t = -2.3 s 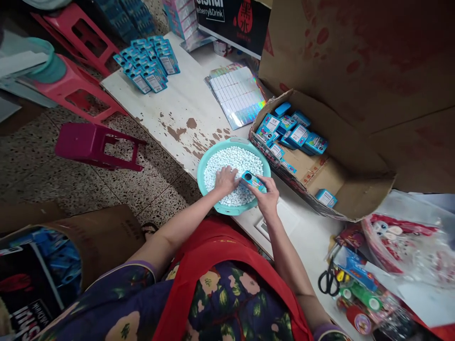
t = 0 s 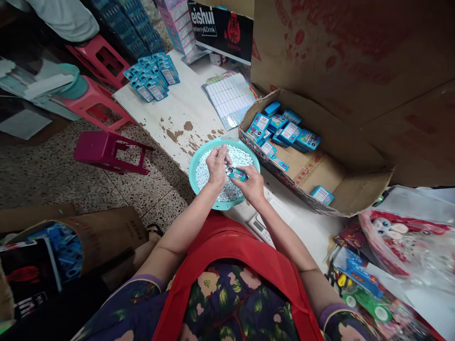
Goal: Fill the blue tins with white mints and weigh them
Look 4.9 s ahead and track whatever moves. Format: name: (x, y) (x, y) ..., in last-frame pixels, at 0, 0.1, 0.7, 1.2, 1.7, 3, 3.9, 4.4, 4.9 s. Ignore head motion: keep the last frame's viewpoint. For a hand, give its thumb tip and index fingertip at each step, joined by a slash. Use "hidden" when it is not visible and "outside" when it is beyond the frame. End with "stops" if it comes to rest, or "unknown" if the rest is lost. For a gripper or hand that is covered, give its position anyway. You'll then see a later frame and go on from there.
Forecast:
blue mint tin: (237, 174) (237, 173) (241, 175) (239, 176) (286, 213) stops
blue mint tin: (322, 195) (322, 195) (322, 195) (322, 195) (322, 195) (333, 181) (271, 228) (264, 234) (260, 236)
left hand: (225, 143)/(227, 154) (223, 143)/(228, 153) (216, 147)/(218, 156) (223, 151)/(227, 158) (238, 179)/(239, 174) (230, 169)/(229, 167) (229, 171)/(229, 167) (226, 173)/(227, 170) (224, 173)/(227, 169)
right hand: (233, 176)/(234, 168) (232, 176)/(234, 168) (236, 178)/(239, 170) (233, 179)/(237, 171) (285, 213)/(290, 209) (330, 180)/(345, 177) (286, 217)/(281, 208) (279, 226)/(276, 221) (274, 227)/(274, 226)

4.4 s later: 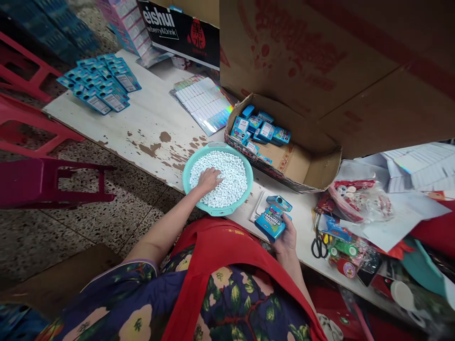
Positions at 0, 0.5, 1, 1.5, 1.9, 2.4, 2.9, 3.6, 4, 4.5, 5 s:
blue mint tin: (271, 224) (267, 225) (273, 227) (272, 215) (272, 223) (273, 223) (272, 206) (268, 205) (248, 187) (239, 183) (241, 180)
left hand: (221, 178)/(221, 175) (220, 179)/(221, 174) (209, 177)/(217, 166) (207, 176)/(200, 178) (211, 171)/(204, 174) (221, 171)/(221, 167) (234, 183)/(230, 181) (222, 163)/(224, 168) (226, 157)/(227, 163) (230, 156)/(228, 164) (232, 155)/(229, 164)
right hand: (282, 213)/(277, 209) (278, 215)/(276, 215) (280, 216)/(278, 215) (277, 206)/(275, 202) (278, 213)/(275, 211) (279, 214)/(275, 208) (270, 210)/(271, 192) (280, 196)/(265, 192) (238, 191)/(245, 184) (229, 185)/(234, 178) (230, 182)/(235, 176)

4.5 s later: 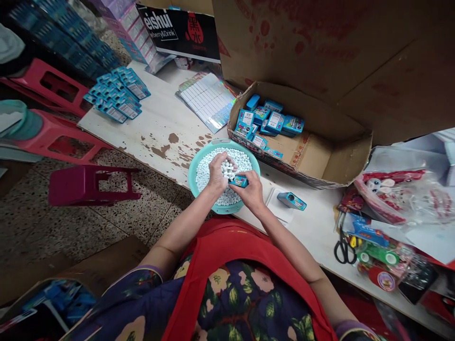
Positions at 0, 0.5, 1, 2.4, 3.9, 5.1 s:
blue mint tin: (239, 181) (240, 177) (239, 178) (265, 182) (240, 181) (269, 208)
left hand: (227, 153)/(227, 161) (230, 151)/(228, 161) (230, 149)/(229, 157) (242, 174)/(238, 172) (237, 152)/(232, 163) (222, 162)/(223, 167)
right hand: (231, 183)/(236, 176) (231, 180)/(236, 173) (230, 180)/(236, 172) (256, 186)/(265, 177) (231, 183)/(237, 175) (262, 211)/(270, 205)

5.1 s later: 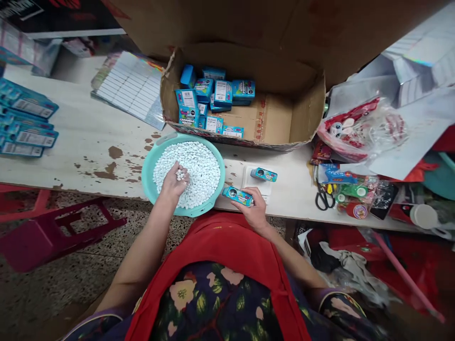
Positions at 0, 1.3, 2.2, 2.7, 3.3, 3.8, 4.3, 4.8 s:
blue mint tin: (264, 174) (263, 172) (206, 177) (206, 173) (265, 178) stops
left hand: (178, 162)/(179, 168) (179, 153)/(182, 165) (170, 150)/(181, 161) (171, 145)/(182, 158) (187, 168)/(185, 166) (188, 164)/(187, 163) (195, 173)/(193, 171) (194, 177)/(194, 170)
right hand: (233, 201)/(240, 191) (256, 175)/(266, 169) (199, 183)/(205, 173) (202, 178)/(206, 169) (263, 181)/(270, 176) (294, 191)/(294, 187) (281, 192)/(281, 191) (266, 185)/(272, 177)

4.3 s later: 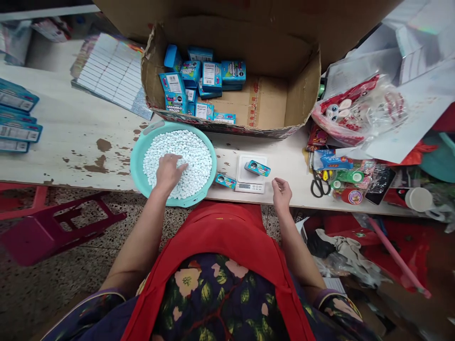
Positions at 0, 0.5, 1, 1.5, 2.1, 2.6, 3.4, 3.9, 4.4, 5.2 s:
blue mint tin: (257, 169) (258, 168) (130, 133) (114, 144) stops
blue mint tin: (225, 181) (225, 181) (225, 181) (254, 169) (259, 166) (259, 166) (210, 172) (199, 172) (255, 171) (254, 171)
left hand: (185, 163)/(184, 162) (185, 168)/(185, 161) (135, 141)/(113, 130) (124, 148)/(90, 143) (151, 155)/(143, 147) (165, 159)/(165, 156) (153, 144)/(162, 159) (147, 146)/(168, 157) (155, 156)/(158, 161) (162, 152)/(164, 158)
right hand: (274, 181)/(275, 180) (259, 174)/(266, 165) (219, 178)/(226, 156) (252, 172)/(256, 166) (289, 177)/(291, 173) (280, 175)/(281, 170) (208, 177)/(210, 167) (197, 177)/(196, 167) (252, 173)/(256, 167) (273, 178)/(275, 174)

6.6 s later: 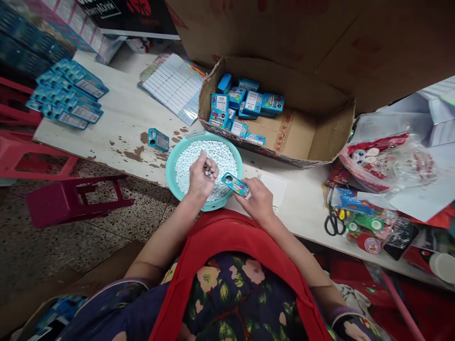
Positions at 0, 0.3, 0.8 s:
blue mint tin: (235, 185) (226, 183) (269, 190)
left hand: (205, 150)/(209, 166) (213, 158)/(222, 170) (197, 158)/(196, 161)
right hand: (236, 191)/(240, 183) (228, 189)/(231, 182) (268, 195)/(273, 188)

